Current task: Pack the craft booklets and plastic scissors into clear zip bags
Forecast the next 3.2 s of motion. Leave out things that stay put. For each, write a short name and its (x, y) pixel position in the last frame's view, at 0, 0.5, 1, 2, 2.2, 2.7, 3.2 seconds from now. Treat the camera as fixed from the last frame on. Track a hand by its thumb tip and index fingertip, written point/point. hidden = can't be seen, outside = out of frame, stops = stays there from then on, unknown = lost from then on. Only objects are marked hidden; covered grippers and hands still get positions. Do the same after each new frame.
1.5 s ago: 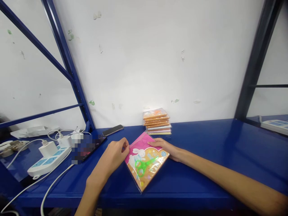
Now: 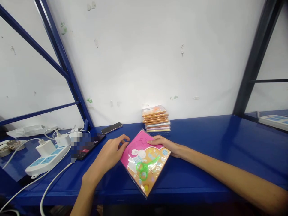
pink craft paper booklet: (143, 154) (142, 156) (141, 158) (131, 142) (132, 141) (124, 141) (131, 139)
orange bunny booklet cover: (148, 167) (148, 169) (148, 171) (140, 148) (140, 147) (131, 146) (139, 142)
green plastic scissors: (146, 167) (147, 170) (149, 173) (141, 148) (142, 147) (133, 147) (144, 144)
clear plastic bag: (145, 162) (145, 164) (145, 167) (134, 145) (134, 144) (126, 142) (135, 141)
left hand: (127, 142)/(130, 142) (125, 142)/(128, 147) (129, 145)/(135, 149) (129, 136)/(126, 141) (128, 136)/(125, 142) (120, 135)/(117, 139) (125, 135)/(125, 137)
right hand: (148, 144)/(148, 148) (148, 145)/(148, 150) (148, 145)/(147, 151) (147, 140)/(145, 136) (147, 138)/(146, 137) (154, 132)/(155, 136) (149, 136)/(154, 146)

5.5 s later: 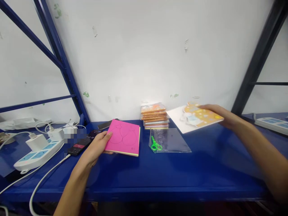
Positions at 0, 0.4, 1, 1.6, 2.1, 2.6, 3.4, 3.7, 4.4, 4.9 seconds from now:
pink craft paper booklet: (123, 137) (126, 147) (122, 147) (121, 147) (122, 145) (124, 142) (111, 138) stops
orange bunny booklet cover: (195, 117) (205, 142) stops
green plastic scissors: (155, 145) (155, 145) (152, 146) (145, 151) stops
clear plastic bag: (170, 140) (170, 140) (168, 140) (178, 148) stops
purple craft paper booklet: hidden hidden hidden hidden hidden (149, 108) (146, 139) (143, 136) (144, 141) (146, 139)
orange bunny booklet cover: hidden hidden hidden hidden hidden (153, 109) (156, 140) (153, 134) (153, 141) (156, 138)
orange plastic scissors: hidden hidden hidden hidden hidden hidden (147, 127) (143, 124) (144, 132) (148, 128)
clear plastic bag: hidden hidden hidden hidden hidden (151, 108) (151, 139) (147, 135) (148, 140) (149, 139)
left hand: (115, 134)/(118, 135) (118, 138)/(115, 138) (154, 157)/(156, 151) (144, 161)/(149, 147) (134, 155)/(138, 144) (125, 150)/(129, 140) (135, 138)/(136, 134) (137, 138)/(136, 132) (128, 134)/(127, 127) (122, 133)/(125, 124)

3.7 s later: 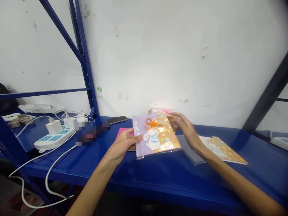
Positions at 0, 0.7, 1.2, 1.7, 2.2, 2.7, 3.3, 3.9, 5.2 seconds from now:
purple craft paper booklet: (152, 135) (152, 140) (155, 139) (157, 135) (157, 135) (152, 133) (140, 134) (134, 128) (129, 125)
orange bunny booklet cover: (162, 135) (161, 141) (164, 139) (167, 137) (167, 136) (162, 135) (149, 136) (144, 129) (139, 124)
orange plastic scissors: (153, 124) (154, 132) (158, 128) (160, 125) (160, 124) (155, 126) (147, 134) (141, 128) (171, 144)
clear plastic bag: (156, 135) (157, 140) (159, 139) (161, 135) (161, 135) (159, 134) (172, 135) (183, 140) (188, 141)
left hand: (147, 136)/(145, 130) (138, 131)/(136, 125) (133, 129)/(135, 122) (137, 134)/(140, 136) (141, 135)/(145, 136) (141, 131)/(144, 133) (135, 134)/(135, 132) (127, 130)/(131, 127) (123, 128)/(126, 123)
right hand: (174, 120)/(166, 117) (160, 137)/(157, 134) (163, 132)/(160, 131) (166, 129)/(163, 129) (166, 128)/(163, 129) (165, 128)/(160, 127) (170, 127)/(166, 126) (189, 135)/(188, 130) (168, 137)/(168, 137)

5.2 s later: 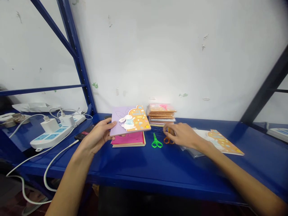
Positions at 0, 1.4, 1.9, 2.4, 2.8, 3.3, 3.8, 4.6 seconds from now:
purple craft paper booklet: (126, 121) (114, 185) (125, 169) stops
orange bunny booklet cover: (136, 120) hidden (173, 170) (175, 172) stops
left hand: (119, 124)/(122, 119) (100, 169)/(101, 155) (116, 161)/(114, 153) (108, 136)/(106, 136) (107, 148)/(108, 139) (107, 150)/(110, 138) stops

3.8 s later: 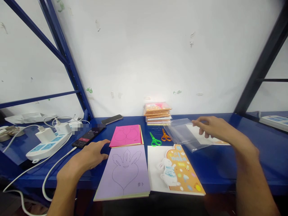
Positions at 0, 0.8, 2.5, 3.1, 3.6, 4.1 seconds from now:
purple craft paper booklet: (125, 172) (125, 172) hidden hidden (151, 154) (152, 147)
orange bunny booklet cover: (175, 169) (175, 169) hidden hidden (168, 152) (166, 147)
right hand: (191, 123)/(195, 127) (199, 119)/(201, 124) unknown

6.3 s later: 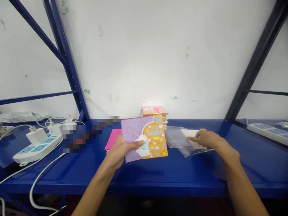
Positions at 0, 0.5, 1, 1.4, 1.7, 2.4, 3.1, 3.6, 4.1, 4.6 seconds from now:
green plastic scissors: (150, 146) (150, 146) (150, 146) (150, 146) (150, 146) (150, 146) (150, 146) (150, 146) (150, 146) (141, 164)
purple craft paper booklet: (140, 139) (130, 133) (125, 130) (130, 134) (132, 136) (131, 138) (142, 125) (152, 112) (148, 137) (121, 128)
orange bunny booklet cover: (152, 139) (144, 130) (139, 126) (144, 131) (146, 134) (145, 138) (147, 135) (147, 127) (145, 148) (120, 140)
clear plastic bag: (181, 137) (173, 136) (185, 122) (181, 134) (185, 127) (176, 132) (157, 135) (151, 136) (148, 140) (120, 130)
left hand: (146, 141)/(143, 132) (134, 132)/(130, 121) (132, 128)/(125, 118) (135, 134)/(129, 121) (137, 136)/(132, 122) (137, 138)/(136, 127) (135, 136)/(126, 113) (142, 133)/(141, 123) (138, 130)/(137, 124) (108, 119)/(105, 113)
right hand: (186, 136)/(199, 143) (183, 123)/(188, 131) (207, 112)/(211, 123) (185, 125)/(176, 115) (192, 119)/(180, 108) (181, 126)/(172, 118) (159, 137)/(157, 135) (161, 125)/(159, 120) (161, 128)/(157, 121) (137, 169)/(143, 157)

